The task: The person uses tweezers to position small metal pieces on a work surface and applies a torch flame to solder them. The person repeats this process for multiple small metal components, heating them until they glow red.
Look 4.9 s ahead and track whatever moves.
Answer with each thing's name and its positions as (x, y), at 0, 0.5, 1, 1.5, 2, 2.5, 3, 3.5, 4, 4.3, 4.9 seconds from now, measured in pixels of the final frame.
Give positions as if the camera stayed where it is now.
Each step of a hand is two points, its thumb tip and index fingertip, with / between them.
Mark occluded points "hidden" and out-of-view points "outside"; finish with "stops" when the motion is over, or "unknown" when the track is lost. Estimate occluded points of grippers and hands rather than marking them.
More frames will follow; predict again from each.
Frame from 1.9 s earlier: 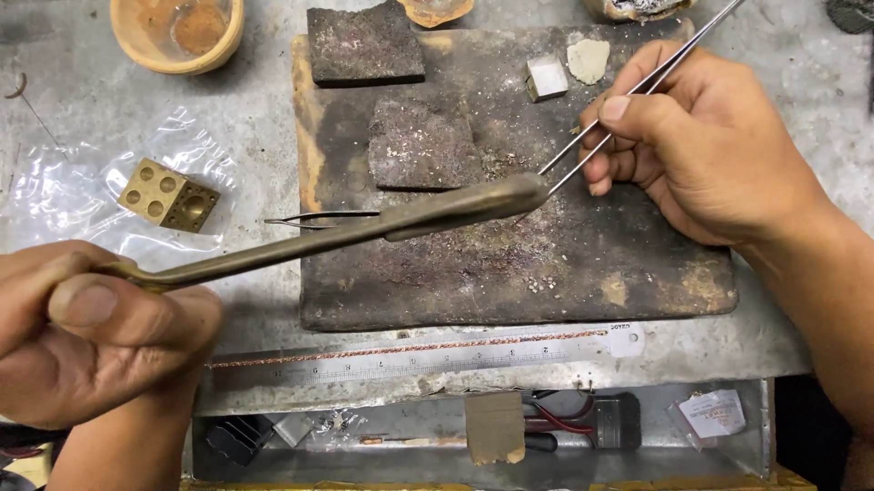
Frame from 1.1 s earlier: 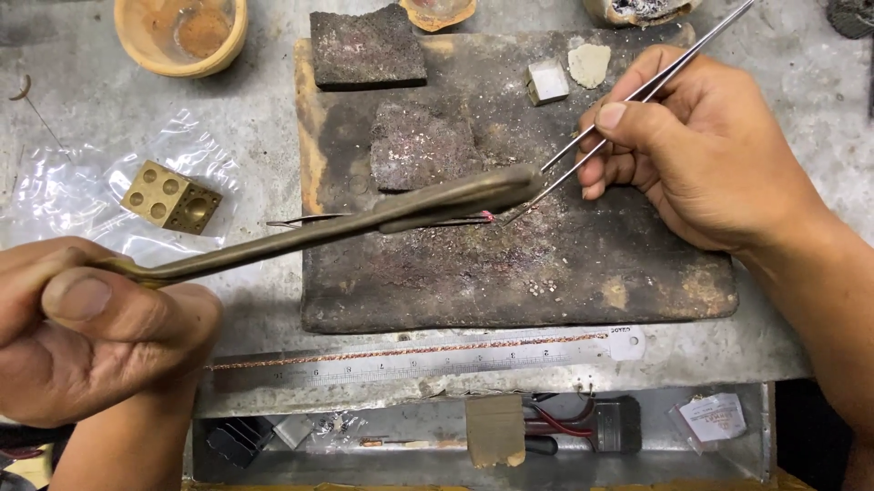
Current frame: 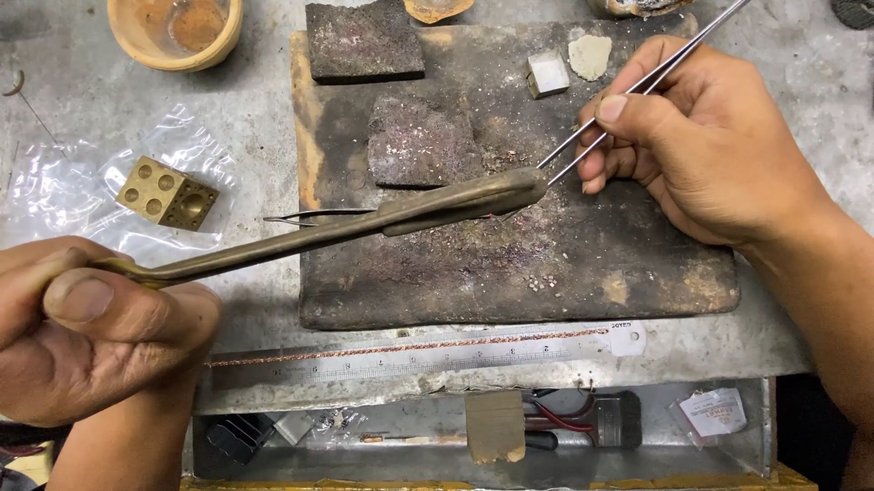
brass gas torch: (294, 241) (293, 238) (295, 239) (296, 239) (295, 242) (290, 224) (292, 241) (295, 240) (263, 244) (298, 263) outside
long steel tweezers: (636, 91) (634, 93) (634, 94) (634, 94) (635, 95) (628, 99) (634, 93) (654, 83) (655, 79) (648, 85) (676, 62)
left hand: (62, 273)/(100, 276) (63, 263)/(112, 296) (69, 268)/(109, 279) (65, 269)/(109, 283) (71, 268)/(111, 286) (64, 255)/(101, 267) (77, 248)/(122, 313) (144, 249)/(135, 261) (130, 266)/(92, 253) (153, 274)/(143, 298) outside
right hand: (600, 102)/(611, 100) (598, 102)/(612, 102) (599, 104)/(612, 98) (598, 104)/(613, 100) (597, 102)/(611, 102) (597, 103)/(611, 103) (597, 102)/(607, 110) (648, 83)/(654, 78) (651, 79)/(656, 76) (651, 79)/(654, 81) (683, 52)/(669, 55)

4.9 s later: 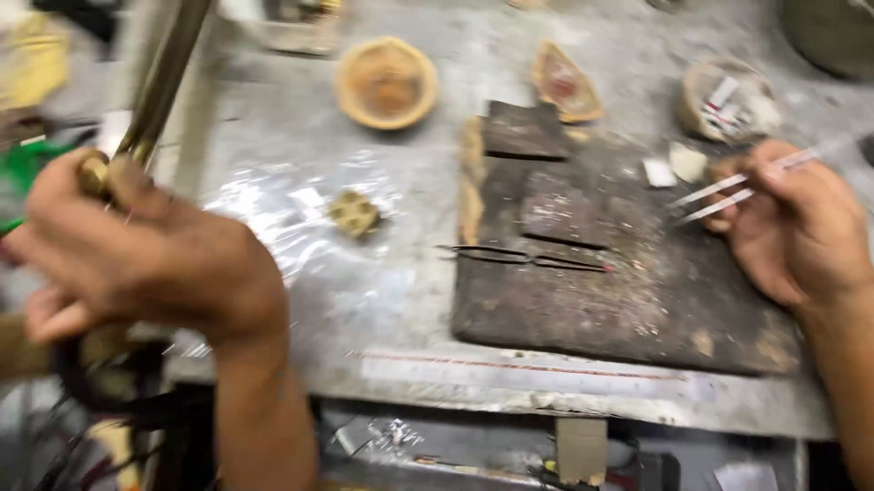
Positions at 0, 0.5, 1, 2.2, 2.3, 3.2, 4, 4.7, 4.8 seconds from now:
brass gas torch: (153, 102) (151, 128) (374, 241) stops
long steel tweezers: (758, 180) (736, 184) (732, 204) (741, 211) (746, 209) (743, 207) (756, 211) (763, 213) (763, 213)
left hand: (125, 178)/(96, 162) (160, 177)/(124, 193) (506, 281)/(499, 238) (502, 260)/(503, 254) stops
right hand: (764, 174)/(753, 174) (734, 187)/(717, 181) (712, 212)/(718, 204) (720, 223)/(720, 210) (726, 220)/(726, 209) (718, 218)/(721, 209) (723, 228)/(735, 208) stops

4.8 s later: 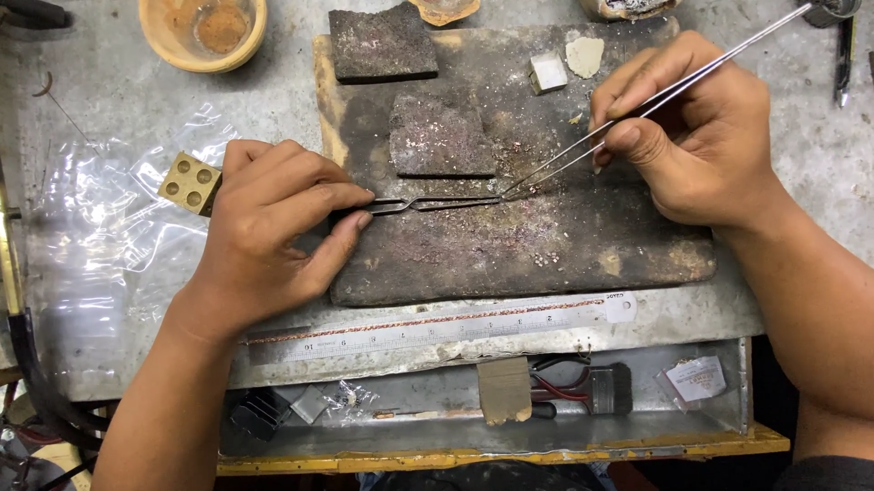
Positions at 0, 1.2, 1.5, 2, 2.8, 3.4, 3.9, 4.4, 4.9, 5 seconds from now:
long steel tweezers: (653, 104) (652, 103) (649, 102) (656, 104) (650, 103) (642, 104) (640, 103) (643, 101) (654, 85) (686, 65)
left hand: (367, 205)/(366, 204) (368, 205)/(365, 206) (370, 207)/(366, 204) (368, 205)/(366, 205) (369, 206)/(367, 206) (371, 204)/(367, 204) (370, 204)/(366, 204) (367, 204)/(366, 203) (345, 204)/(336, 170) (251, 172)/(231, 138)
right hand: (613, 132)/(629, 104) (607, 133)/(624, 112) (609, 132)/(620, 107) (607, 133)/(628, 106) (604, 128)/(625, 106) (607, 125)/(625, 99) (605, 123)/(625, 98) (606, 122)/(627, 97) (646, 85)/(652, 65) (729, 34)/(702, 40)

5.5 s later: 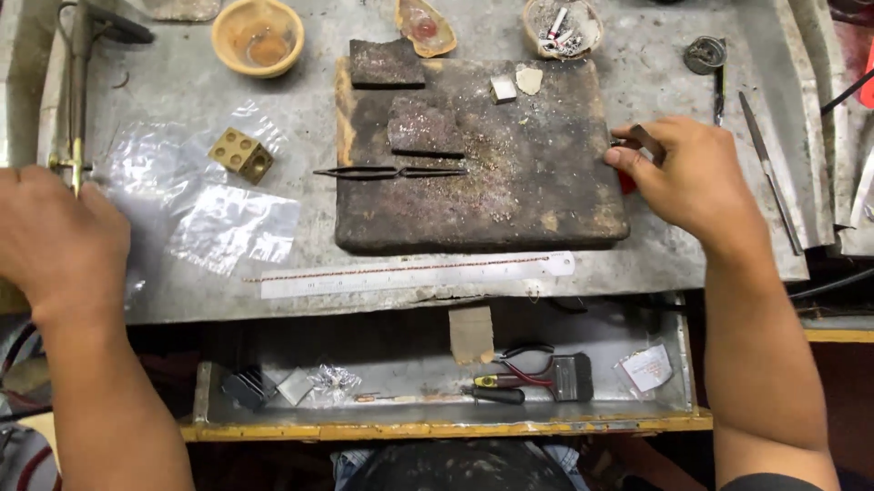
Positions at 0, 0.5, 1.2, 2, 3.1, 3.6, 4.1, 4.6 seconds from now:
brass gas torch: (78, 123) (115, 108) (212, 70) (273, 100) (272, 113) (330, 178) (331, 170) (332, 169)
long steel tweezers: (642, 140) (635, 139) (619, 259) (549, 218) (742, 104) (585, 105) (571, 123) (568, 123)
red lighter: (625, 177) (622, 153) (580, 208) (525, 173) (665, 155) stops
right hand: (611, 158)/(618, 140) (628, 163)/(627, 140) (589, 228)/(573, 165) (529, 168)/(518, 130) (775, 33)/(694, 79) (568, 120)/(579, 100) (551, 135)/(564, 119) (548, 136)/(561, 121)

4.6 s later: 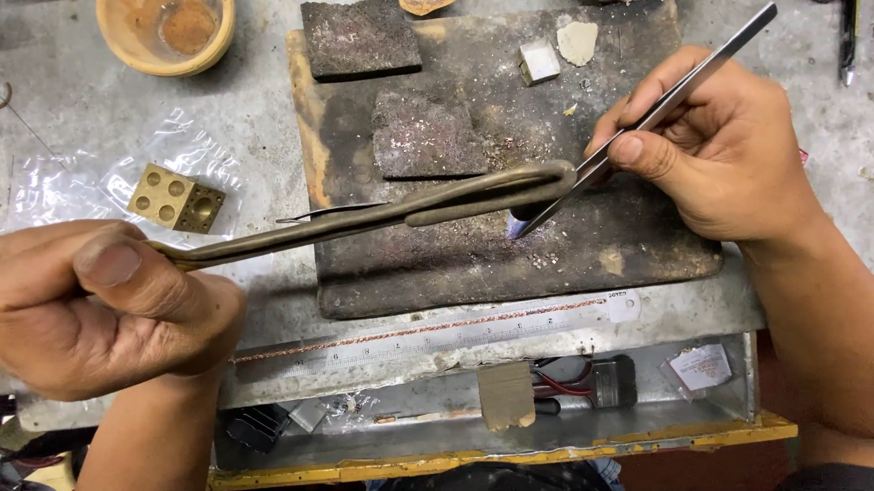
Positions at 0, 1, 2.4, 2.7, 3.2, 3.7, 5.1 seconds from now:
brass gas torch: (300, 233) (300, 236) (210, 179) (217, 183) (223, 181) (225, 179) (296, 225)
long steel tweezers: (646, 121) (644, 123) (593, 25) (592, 29) (594, 27) (595, 27) (631, 58)
left hand: (91, 243)/(139, 272) (98, 238)/(156, 271) outside/(62, 234) outside/(67, 229) (6, 211)/(88, 239) (11, 216)/(49, 206) (118, 259)/(156, 257)
right hand: (614, 144)/(633, 116) (612, 147)/(629, 122) (555, 52)/(589, 16) (548, 58)/(582, 20) (550, 52)/(587, 16) (549, 53)/(586, 15) (608, 79)/(629, 48)

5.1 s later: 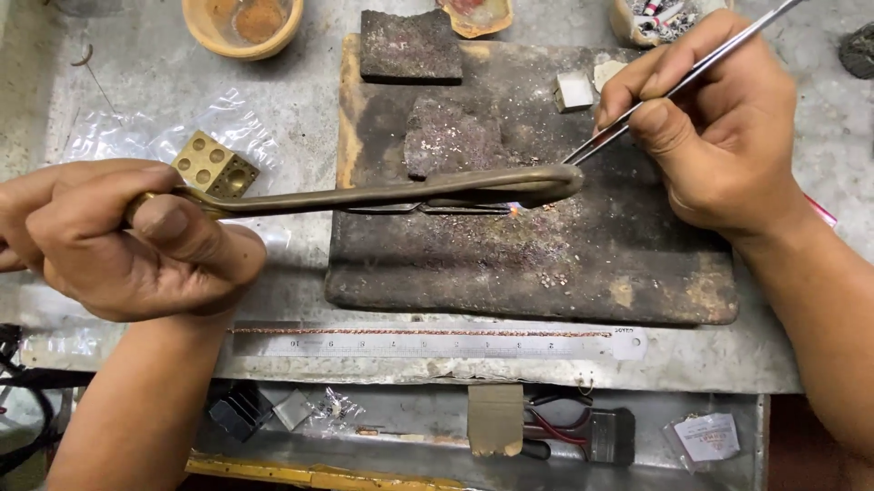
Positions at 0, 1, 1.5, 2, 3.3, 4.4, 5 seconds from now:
long steel tweezers: (665, 90) (656, 104) (654, 109) (650, 112) (638, 119) stops
left hand: (154, 192)/(186, 208) (140, 207)/(157, 176) (136, 204)/(155, 171) (135, 215)/(159, 185) (134, 206)/(141, 196) (142, 218)/(156, 191) (139, 214)/(150, 194)
right hand: (640, 106)/(664, 82) (636, 114)/(663, 85) (631, 120)/(658, 91) (629, 123)/(654, 99) (625, 126)/(648, 102) stops

